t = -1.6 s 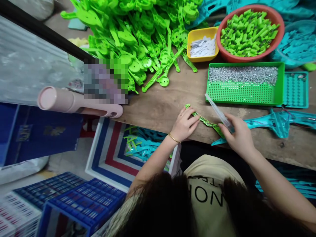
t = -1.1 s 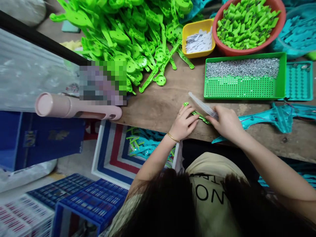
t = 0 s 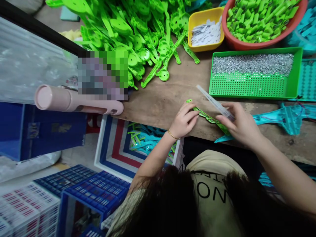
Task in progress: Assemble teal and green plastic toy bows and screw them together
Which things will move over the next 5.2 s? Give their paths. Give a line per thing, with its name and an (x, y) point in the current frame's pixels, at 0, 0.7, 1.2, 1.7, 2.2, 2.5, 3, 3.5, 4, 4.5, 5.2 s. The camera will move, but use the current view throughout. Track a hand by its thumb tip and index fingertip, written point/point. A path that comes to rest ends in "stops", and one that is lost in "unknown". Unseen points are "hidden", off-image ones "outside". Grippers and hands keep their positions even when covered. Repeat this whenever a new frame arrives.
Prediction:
translucent plastic blade insert: (215, 103) (200, 118) (206, 122) stops
green bow limb half with round end: (163, 61) (163, 61) (163, 61) (163, 61) (164, 68) (153, 53) (170, 54) (209, 79) (220, 97) (243, 109) (205, 81)
left hand: (196, 116)/(199, 113) (184, 106)/(188, 100) (192, 108)/(188, 101) (183, 99)/(180, 95) (148, 87)/(150, 83) (146, 80)/(142, 73) (171, 78)/(168, 73) (220, 135)/(216, 111) (194, 106)/(195, 103) (194, 97)/(194, 96) (184, 91)/(185, 90)
right hand: (218, 117)/(220, 108) (210, 130)/(205, 120) (216, 133)/(219, 118) (220, 129)/(223, 118) (224, 126)/(226, 114) (226, 123)/(227, 110) (222, 124)/(222, 111) (214, 125)/(217, 100) (233, 120)/(224, 115) (271, 118)/(256, 129) (228, 83)/(208, 94)

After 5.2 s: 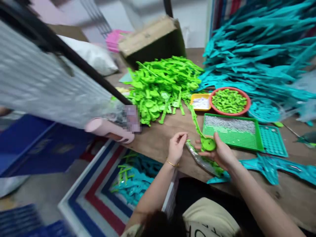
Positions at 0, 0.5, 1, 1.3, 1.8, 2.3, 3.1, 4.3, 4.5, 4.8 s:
teal plastic bow body: (268, 167) (268, 167) (268, 167) (268, 167) (268, 167) (268, 167) (268, 167) (264, 164) (263, 162) (263, 161)
green bow limb cover: hidden hidden hidden (164, 85) (197, 136) (203, 155) (204, 158) (200, 157) stops
left hand: (185, 134)/(185, 133) (173, 90)/(175, 85) (166, 101)/(169, 96) (160, 93)/(161, 87) (174, 115)/(173, 110) (183, 139)/(183, 141) (188, 147)/(187, 143) (196, 151)/(190, 144) stops
right hand: (212, 134)/(201, 139) (196, 143)/(194, 140) (231, 150)/(218, 148) (230, 153)/(218, 149) (215, 164)/(222, 144) (213, 169)/(212, 157) (215, 172)/(212, 162) (207, 163)/(213, 164) stops

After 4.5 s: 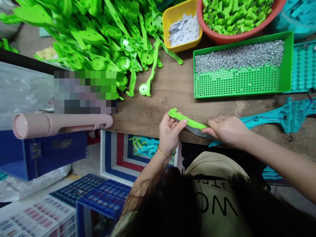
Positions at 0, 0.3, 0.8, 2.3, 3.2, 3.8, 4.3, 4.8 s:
teal plastic bow body: (290, 114) (290, 112) (298, 120) (308, 121) outside (263, 119) (265, 128) (265, 128)
translucent plastic blade insert: (197, 132) (197, 131) (194, 135) hidden hidden (170, 118) (173, 118) (173, 118)
green bow limb cover: (196, 124) (196, 123) (186, 127) (192, 139) (190, 140) (190, 122) (218, 124) (218, 124)
left hand: (186, 121)/(177, 113) (187, 120)/(177, 111) (178, 121)/(177, 120) (196, 140)/(193, 135) (224, 147)/(215, 129) (202, 136)/(197, 130) (182, 124)/(177, 118) outside
right hand: (201, 130)/(211, 128) (202, 128)/(211, 128) (185, 128)/(187, 128) (202, 137)/(204, 134) (220, 138)/(220, 133) (242, 133)/(234, 119) outside outside

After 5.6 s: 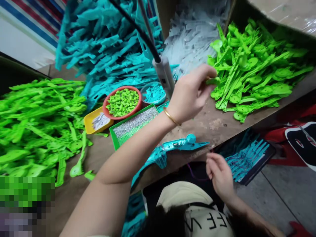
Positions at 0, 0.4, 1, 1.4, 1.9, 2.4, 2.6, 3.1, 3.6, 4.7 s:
green bow limb half: (213, 82) (219, 138) (198, 128) (197, 129) (198, 126) (198, 126) (198, 126) (200, 121) (200, 121) (199, 127)
left hand: (214, 87)/(218, 81) (202, 161)/(206, 145) (191, 143)/(194, 134) (189, 142)/(193, 133) (197, 135)/(195, 138) (199, 133)/(199, 135) (197, 126)/(197, 128) (199, 129)/(200, 127) (200, 130)/(201, 126) (197, 129)/(201, 123)
right hand: (205, 162)/(204, 156) (208, 146)/(205, 144) (204, 148)/(207, 139) (208, 148)/(207, 142) (201, 147)/(207, 132) (200, 134)/(199, 132) (205, 123)/(205, 122) (203, 116)/(203, 117) (203, 120)/(201, 119) (202, 129)/(199, 127)

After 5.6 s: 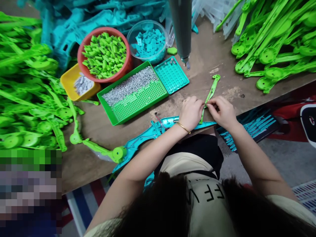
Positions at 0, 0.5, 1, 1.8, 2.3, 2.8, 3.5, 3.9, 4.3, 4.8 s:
left hand: (204, 105)/(203, 105) (205, 111)/(204, 112) (203, 113)/(205, 109) (204, 112)/(208, 100) (201, 112)/(199, 113) (203, 113)/(200, 114) (196, 114)/(194, 116) (195, 121)/(194, 123) (190, 123)/(191, 123) (184, 123)/(184, 123)
right hand: (208, 105)/(207, 106) (208, 106)/(208, 108) (206, 106)/(205, 102) (212, 100)/(210, 98) (211, 103)/(209, 100) (206, 112)/(203, 111) (200, 112)/(203, 112) (200, 111)/(201, 108) (201, 114)/(199, 112) (195, 125)/(194, 119)

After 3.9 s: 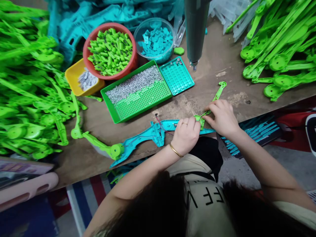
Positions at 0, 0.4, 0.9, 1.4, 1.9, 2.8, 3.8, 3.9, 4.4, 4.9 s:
green bow limb half: (211, 106) (211, 104) (210, 106) (209, 107) (208, 109) (205, 109) (201, 107) stops
translucent plastic blade insert: hidden hidden hidden hidden hidden hidden hidden (253, 47) (235, 97) (209, 107)
left hand: (198, 125)/(196, 127) (193, 127)/(193, 126) (186, 126)/(186, 125) (181, 125)/(182, 124) (175, 126)/(180, 126) (172, 129)/(178, 130) (173, 129)/(180, 122) (181, 133)/(187, 124) (204, 134)/(194, 113) (204, 135)/(193, 113)
right hand: (204, 115)/(205, 112) (204, 118)/(203, 115) (198, 129)/(197, 122) (188, 137)/(188, 122) (181, 134)/(181, 124) (180, 138)/(179, 128) unknown

